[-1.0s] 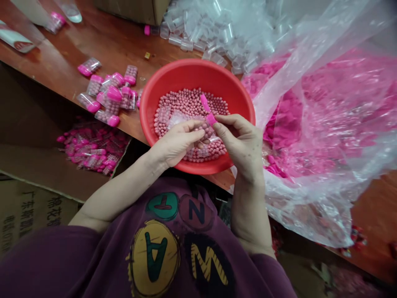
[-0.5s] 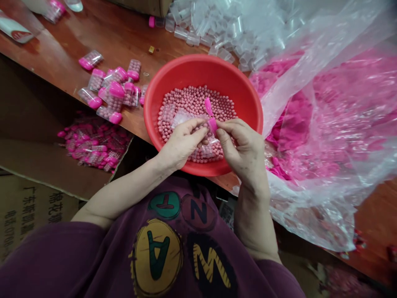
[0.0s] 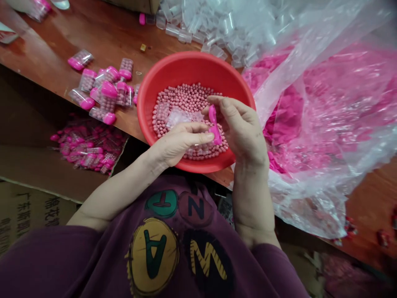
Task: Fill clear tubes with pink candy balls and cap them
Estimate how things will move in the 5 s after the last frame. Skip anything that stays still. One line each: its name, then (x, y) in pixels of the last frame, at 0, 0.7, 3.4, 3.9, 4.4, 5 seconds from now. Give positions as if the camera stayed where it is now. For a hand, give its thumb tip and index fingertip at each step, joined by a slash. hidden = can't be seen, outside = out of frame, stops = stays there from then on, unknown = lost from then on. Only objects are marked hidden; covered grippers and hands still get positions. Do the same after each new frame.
clear candy tube: (207, 136) (206, 135) (61, 81) stops
pink flip cap: (215, 129) (211, 124) (52, 71) stops
clear candy tube: hidden hidden (211, 95) (216, 107) (227, 115) (215, 111)
left hand: (222, 134)/(215, 133) (223, 127)/(215, 131) (208, 103)/(208, 105) (205, 114)/(210, 115) (231, 113)/(232, 112) (210, 114)/(213, 114)
right hand: (224, 99)/(209, 101) (198, 144)/(212, 115) (210, 91)/(214, 96) (274, 125)/(271, 121) (233, 119)/(229, 104) (252, 94)/(243, 92)

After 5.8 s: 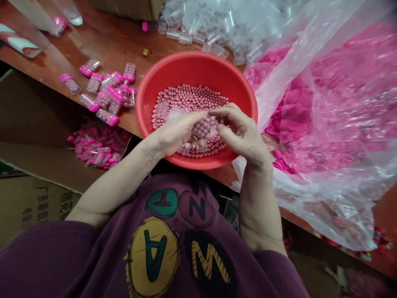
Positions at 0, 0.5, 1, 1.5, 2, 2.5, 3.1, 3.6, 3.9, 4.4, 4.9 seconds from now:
clear candy tube: (203, 127) (189, 136) (181, 127) (185, 127) (208, 133) (209, 132) (205, 134) (207, 134) (211, 141) (206, 139) (211, 140)
pink flip cap: hidden hidden hidden (275, 141) (215, 119) (213, 120) (211, 124) (213, 123) (218, 131) (217, 125) (218, 127)
left hand: (206, 115)/(214, 126) (205, 124)/(198, 136) (203, 115)/(209, 128) (203, 117)/(209, 125) (215, 132)/(218, 132) (212, 129)/(213, 131) (210, 130)/(210, 130) (216, 133)/(216, 133) (227, 141)/(218, 143) (215, 125)/(211, 132) (219, 129)/(214, 131)
right hand: (215, 127)/(209, 118) (203, 139)/(208, 139) (274, 151)/(271, 151) (270, 143)/(271, 142) (223, 130)/(220, 111) (221, 127)/(218, 121) (216, 134)/(208, 125) (216, 135)/(210, 128) (230, 124)/(217, 121) (197, 154)/(215, 115) (199, 145)/(218, 118)

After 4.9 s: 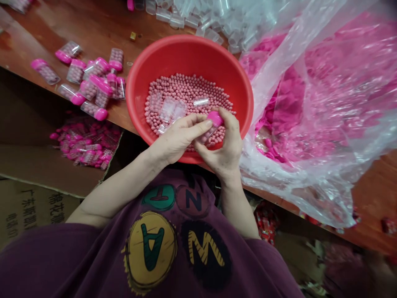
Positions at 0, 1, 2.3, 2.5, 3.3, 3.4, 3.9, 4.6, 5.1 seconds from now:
clear candy tube: (208, 132) hidden (84, 100) stops
pink flip cap: (215, 118) hidden (71, 103) stops
clear candy tube: hidden hidden hidden hidden (200, 100) (198, 100) (193, 111) (200, 105) (200, 102)
right hand: (196, 138)/(216, 108) (257, 132)/(250, 129) (224, 130)/(216, 131) (227, 130)/(220, 131) (213, 111)/(207, 80) (211, 112)/(203, 84) (198, 115)/(199, 104) (205, 105)/(207, 97) (219, 99)/(221, 78)

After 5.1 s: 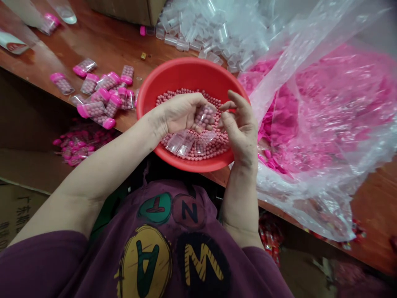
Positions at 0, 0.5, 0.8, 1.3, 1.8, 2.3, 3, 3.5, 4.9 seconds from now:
clear candy tube: (205, 115) (194, 115) (190, 113) (195, 110) (222, 130) (208, 132) (201, 130) (206, 135) (90, 84)
pink flip cap: hidden hidden hidden (258, 144) (272, 129) (216, 125) (208, 124) (213, 125) (82, 77)
left hand: (212, 103)/(220, 108) (202, 113)/(216, 110) (207, 109)/(211, 107) (208, 114)/(215, 108) (227, 130)/(236, 122) (212, 132)/(214, 133) (205, 126)/(209, 128) (210, 130)/(213, 130) (192, 121)/(192, 120)
right hand: (223, 113)/(225, 96) (300, 145)/(298, 141) (254, 143)/(255, 141) (261, 141)/(265, 138) (274, 139)/(276, 125) (222, 130)/(219, 125) (215, 133)/(205, 125) (196, 144)/(208, 115) (200, 117)/(193, 116)

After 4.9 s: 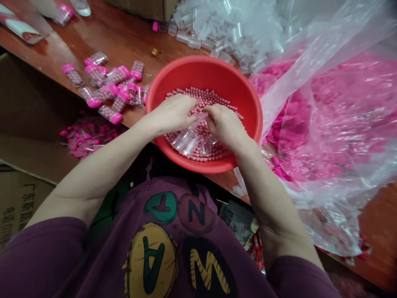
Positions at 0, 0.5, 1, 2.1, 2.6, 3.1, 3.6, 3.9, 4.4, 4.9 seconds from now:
clear candy tube: (200, 118) (207, 109) (229, 125) (203, 136) (203, 143) (203, 136) (204, 132) (205, 131) (226, 138) (212, 136)
pink flip cap: hidden hidden hidden hidden hidden hidden hidden (268, 142) (253, 119) (218, 124)
left hand: (199, 120)/(199, 119) (205, 114)/(203, 112) (223, 132)/(228, 127) (209, 97)/(214, 130) (213, 96)/(207, 140) (208, 96)/(211, 131) (211, 116)/(207, 124) (210, 113)/(206, 125) (228, 142)/(230, 135) (220, 133)/(222, 135)
right hand: (207, 117)/(200, 115) (232, 107)/(235, 88) (262, 106)/(254, 98) (207, 142)/(207, 125) (211, 153)/(216, 137) (209, 140)/(214, 136) (280, 142)/(278, 141) (262, 139)/(262, 138) (245, 132)/(251, 123) (226, 131)/(223, 127)

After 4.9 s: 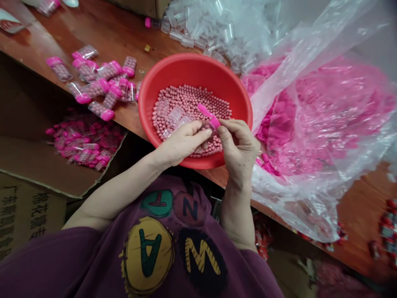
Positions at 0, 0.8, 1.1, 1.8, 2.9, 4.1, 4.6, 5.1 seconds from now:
clear candy tube: (205, 131) (214, 151) (207, 140) (210, 139) (111, 100) (111, 100) (111, 100) hidden
pink flip cap: (211, 118) (223, 141) (221, 126) (218, 128) (116, 91) (116, 91) (116, 91) hidden
clear candy tube: hidden hidden hidden hidden hidden (222, 119) (210, 119) (210, 126)
left hand: (213, 129)/(215, 131) (235, 152)/(220, 155) (223, 127)/(215, 138) (223, 128)/(214, 138) (198, 130)/(203, 125) (220, 132)/(230, 125) (210, 121)/(213, 122) (211, 125)/(207, 127)
right hand: (219, 127)/(216, 123) (237, 112)/(210, 121) (203, 140)/(213, 108) (199, 145)/(220, 120) (206, 122)/(208, 109) (252, 155)/(252, 152) (253, 154)/(251, 154) (247, 153)/(246, 147)

